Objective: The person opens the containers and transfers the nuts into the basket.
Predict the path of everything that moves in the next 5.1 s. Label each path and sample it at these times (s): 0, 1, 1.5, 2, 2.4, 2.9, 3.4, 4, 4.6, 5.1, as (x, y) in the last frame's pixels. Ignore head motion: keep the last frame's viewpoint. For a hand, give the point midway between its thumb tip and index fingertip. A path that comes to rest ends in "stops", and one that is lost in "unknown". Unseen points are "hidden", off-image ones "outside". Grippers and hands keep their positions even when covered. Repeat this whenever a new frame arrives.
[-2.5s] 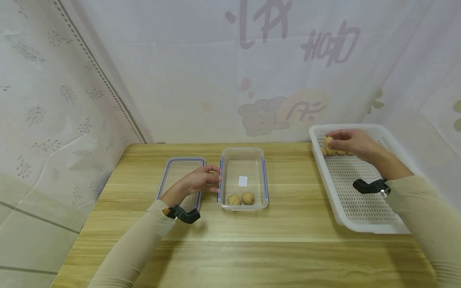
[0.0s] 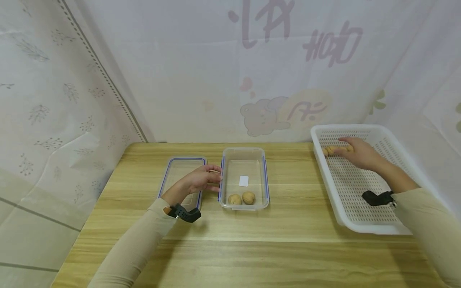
right hand: (333, 145) (312, 151) (293, 153) (279, 158) (267, 162) (252, 168) (240, 170) (235, 182) (241, 197) (242, 200)

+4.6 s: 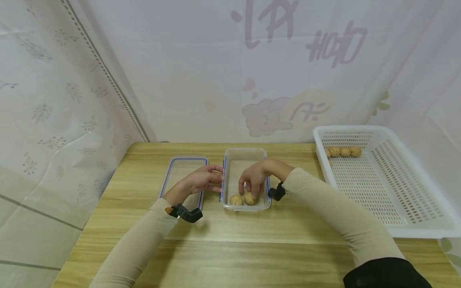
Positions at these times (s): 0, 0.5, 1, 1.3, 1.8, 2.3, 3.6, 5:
walnut: (250, 198) (249, 199) (250, 194) (249, 191) (250, 180) (261, 168) (333, 152) (338, 165)
right hand: (242, 197) (243, 201) (245, 198) (243, 194) (243, 183) (253, 170) (327, 150) (333, 162)

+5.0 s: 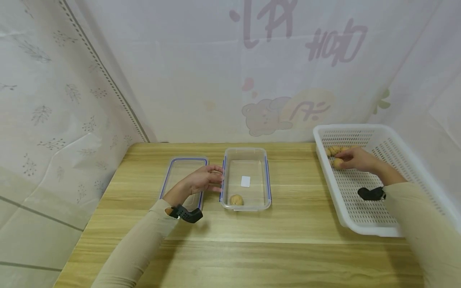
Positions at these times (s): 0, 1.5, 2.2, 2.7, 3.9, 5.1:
right hand: (333, 162) (340, 150) (334, 144) (315, 144) (263, 159) (228, 184)

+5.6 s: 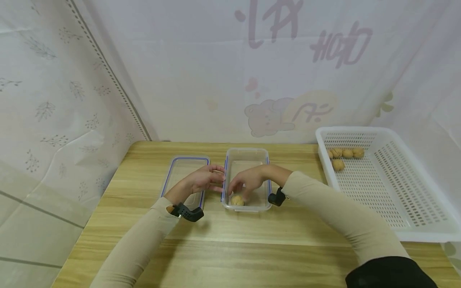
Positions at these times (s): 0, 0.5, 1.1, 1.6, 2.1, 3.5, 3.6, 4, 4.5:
walnut: (238, 201) (237, 201) (239, 199) (243, 186) (255, 170) (328, 143) (332, 143) (344, 146) (353, 155)
right hand: (231, 199) (230, 206) (231, 202) (234, 187) (247, 170) (324, 140) (329, 140) (342, 143) (350, 153)

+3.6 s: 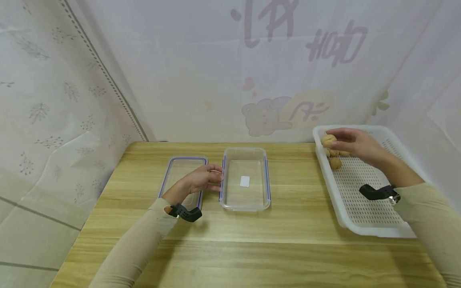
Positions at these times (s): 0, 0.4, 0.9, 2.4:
walnut: (329, 142) (341, 144) (350, 154) hidden
right hand: (325, 139) (339, 142) (346, 152) unknown

